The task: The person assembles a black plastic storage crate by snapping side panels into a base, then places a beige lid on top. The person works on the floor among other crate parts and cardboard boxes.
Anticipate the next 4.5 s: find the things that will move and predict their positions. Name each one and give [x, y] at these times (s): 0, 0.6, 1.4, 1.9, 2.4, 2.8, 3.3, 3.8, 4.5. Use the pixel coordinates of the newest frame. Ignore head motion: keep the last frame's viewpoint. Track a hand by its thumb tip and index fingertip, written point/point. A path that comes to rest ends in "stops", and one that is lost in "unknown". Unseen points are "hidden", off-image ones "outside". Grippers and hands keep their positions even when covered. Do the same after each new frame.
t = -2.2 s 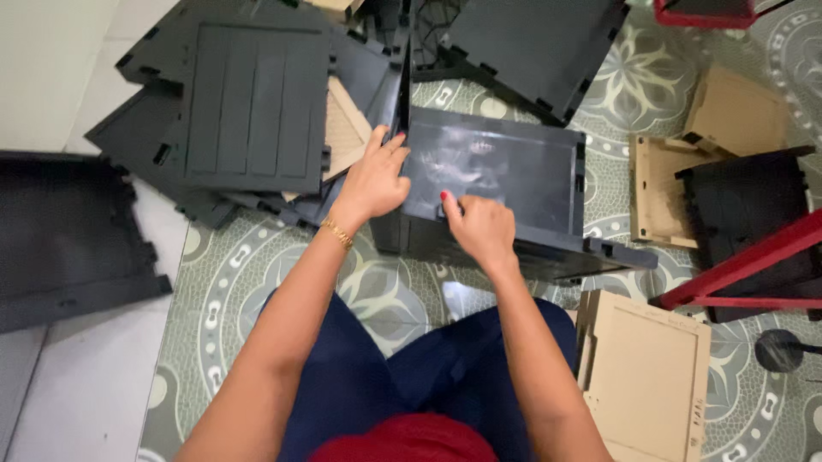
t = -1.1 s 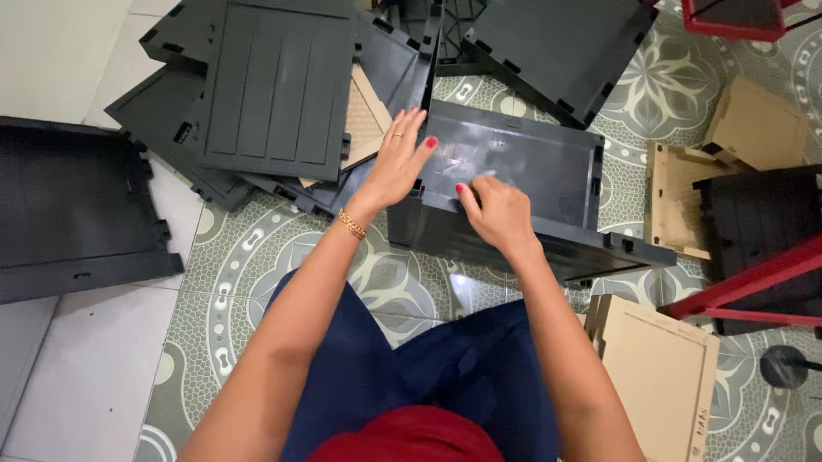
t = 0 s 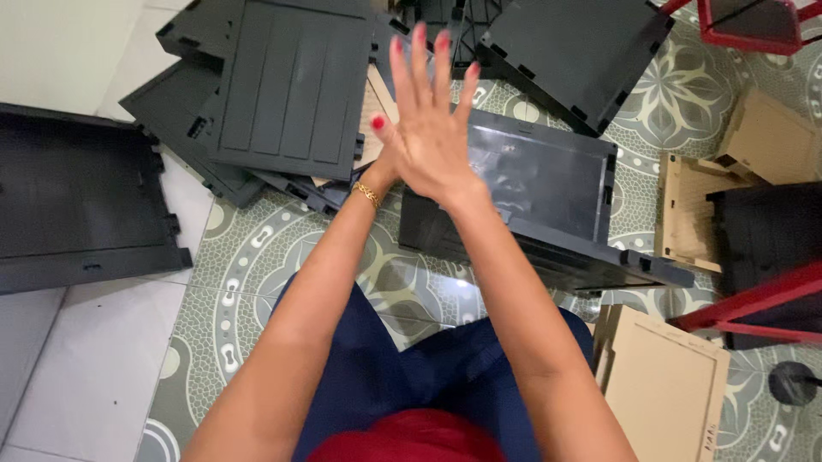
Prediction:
partly assembled black plastic crate: [511, 193] [512, 188] [519, 198] [527, 206] [523, 200] [522, 190] [524, 187] [521, 176] [524, 175]
left hand: [438, 133]/[435, 94] [440, 134]/[437, 94] [452, 135]/[445, 102] [470, 158]/[451, 135] [466, 163]/[445, 139] [453, 150]/[446, 134] [446, 152]/[446, 131] [437, 128]/[439, 102] [450, 114]/[443, 71]
right hand: [378, 119]/[405, 51] [396, 148]/[407, 102] [464, 193]/[491, 186] [467, 207]/[482, 212] [581, 208]/[590, 237] [575, 202]/[586, 230] [573, 201]/[588, 233] [554, 181]/[569, 210] [541, 177]/[555, 205]

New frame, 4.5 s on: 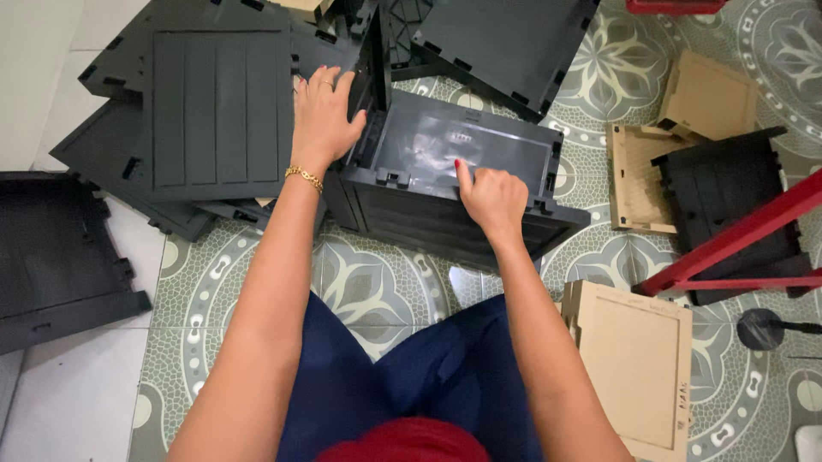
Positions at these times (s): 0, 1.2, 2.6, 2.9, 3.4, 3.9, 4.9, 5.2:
partly assembled black plastic crate: [443, 164] [458, 159] [468, 150] [463, 149] [464, 154] [452, 158] [464, 178] [464, 178]
black ribbed plastic side panel: [727, 208] [727, 208] [727, 208] [732, 205] [695, 200] [697, 49] [645, 152] [675, 80]
left hand: [362, 114]/[346, 73] [577, 195]/[545, 178] [587, 173]/[599, 142] [585, 173]/[597, 141] [585, 177]/[589, 149] [578, 182]/[580, 156] [577, 134]/[624, 79] [557, 126]/[541, 81]
right hand: [458, 164]/[479, 189] [585, 180]/[586, 174] [631, 191]/[670, 177] [639, 193]/[683, 173] [621, 190]/[631, 172] [683, 122]/[705, 105] [671, 208]/[682, 168] [714, 153]/[730, 129]

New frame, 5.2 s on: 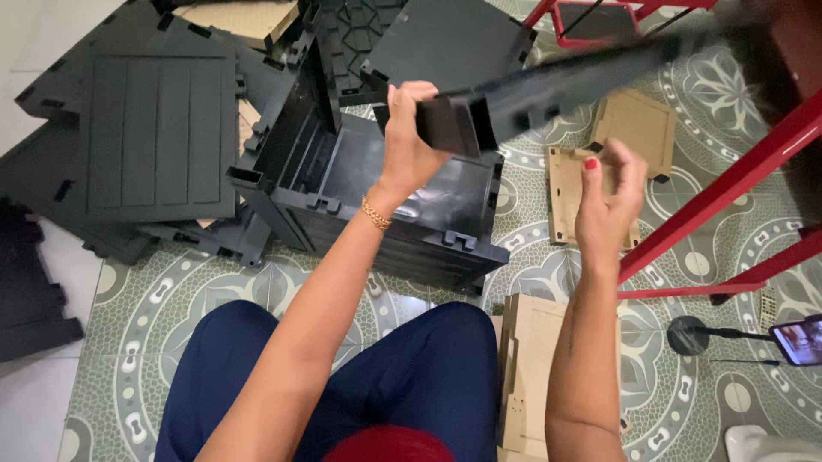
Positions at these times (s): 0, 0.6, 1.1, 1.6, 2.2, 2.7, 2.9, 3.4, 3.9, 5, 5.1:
partly assembled black plastic crate: [379, 186] [379, 186] [377, 181] [379, 179] [379, 176] [382, 175] [382, 172] stops
black ribbed plastic side panel: [552, 96] [591, 96] [548, 152] [529, 156] [534, 160] [534, 162] [529, 161] [535, 161] [538, 162] [529, 166] [531, 167]
left hand: [459, 137]/[435, 96] [518, 207]/[515, 148] [459, 262]/[435, 229] [466, 252]/[426, 230] [468, 251]/[428, 230] [464, 259]/[426, 235] [461, 265]/[425, 238] [459, 256]/[427, 233] [457, 254]/[426, 234] [457, 256]/[441, 227] [458, 257]/[438, 229]
right hand: [587, 158]/[599, 138] [606, 150]/[621, 139] [574, 200]/[577, 183] [535, 205]/[537, 188] [541, 214]/[548, 199] [545, 218]/[551, 208] [532, 213]/[549, 212] [543, 212]/[563, 202] [547, 213]/[567, 205] [540, 216]/[562, 206] [540, 217]/[563, 207]

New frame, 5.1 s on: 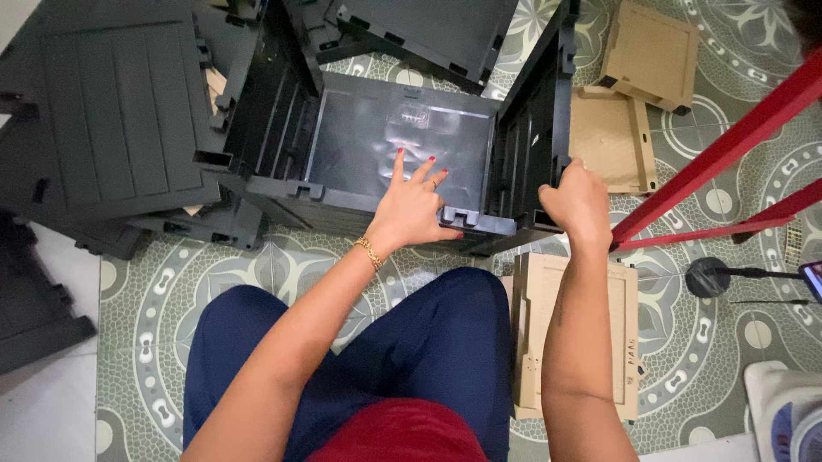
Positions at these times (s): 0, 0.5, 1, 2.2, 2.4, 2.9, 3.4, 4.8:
left hand: [458, 241]/[435, 209] [459, 238]/[431, 209] [457, 240]/[431, 209] [459, 239]/[430, 207] [460, 238]/[430, 207] [460, 238]/[429, 207] [460, 238]/[434, 208] [549, 241]/[563, 173]
right hand: [548, 188]/[573, 174] [552, 173]/[569, 162] [570, 178]/[585, 170] [568, 193]/[580, 184] [560, 192]/[573, 184] [552, 184]/[574, 177] [548, 185]/[564, 175] [561, 152]/[560, 158]

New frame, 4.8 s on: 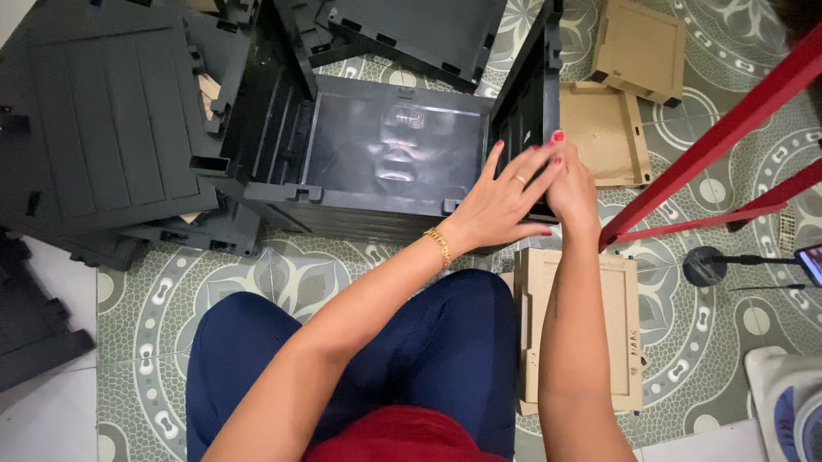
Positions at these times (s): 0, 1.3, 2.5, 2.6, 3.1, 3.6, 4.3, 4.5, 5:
partly assembled black plastic crate: [372, 154] [371, 148] [369, 147] [370, 150] [370, 155] [369, 155] [371, 159] [365, 160] [355, 161]
black ribbed plastic side panel: [528, 118] [528, 118] [527, 117] [527, 122] [524, 121] [528, 117] [526, 127] [511, 133] [511, 133]
left hand: [546, 232]/[557, 164] [537, 231]/[555, 183] [538, 228]/[555, 181] [538, 228]/[556, 181] [542, 230]/[548, 188] [549, 237]/[527, 190] [253, 120]/[223, 87] [246, 130]/[229, 96] [242, 131]/[227, 92]
right hand: [554, 142]/[554, 149] [518, 73]/[535, 25] [518, 91]/[562, 48] [518, 90]/[560, 49] [530, 128]/[540, 109] [524, 135]/[532, 113] [509, 146]/[527, 121] [459, 154]/[481, 117] [342, 213]/[356, 190]

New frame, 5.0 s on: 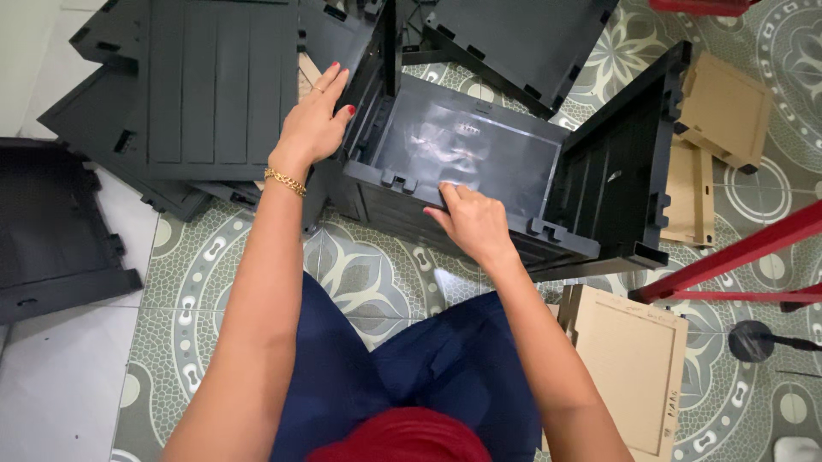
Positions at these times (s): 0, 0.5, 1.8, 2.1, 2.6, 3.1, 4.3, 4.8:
partly assembled black plastic crate: [444, 162] [448, 160] [463, 154] [463, 152] [461, 155] [465, 154] [473, 168] [471, 174]
black ribbed plastic side panel: [619, 169] [619, 169] [633, 164] [629, 163] [629, 160] [629, 156] stops
left hand: [348, 111]/[342, 71] [358, 111]/[345, 70] [527, 239]/[527, 215] [525, 238]/[526, 216] [524, 213]/[527, 172] [376, 97]/[351, 64] [401, 152]/[368, 116] [412, 152]/[376, 121]
right hand: [426, 210]/[445, 191] [428, 210]/[446, 191] [644, 212]/[672, 186] [639, 209]/[670, 186] [632, 202]/[668, 182] [628, 194]/[667, 172] [660, 181]/[697, 152] [671, 176]/[694, 164]

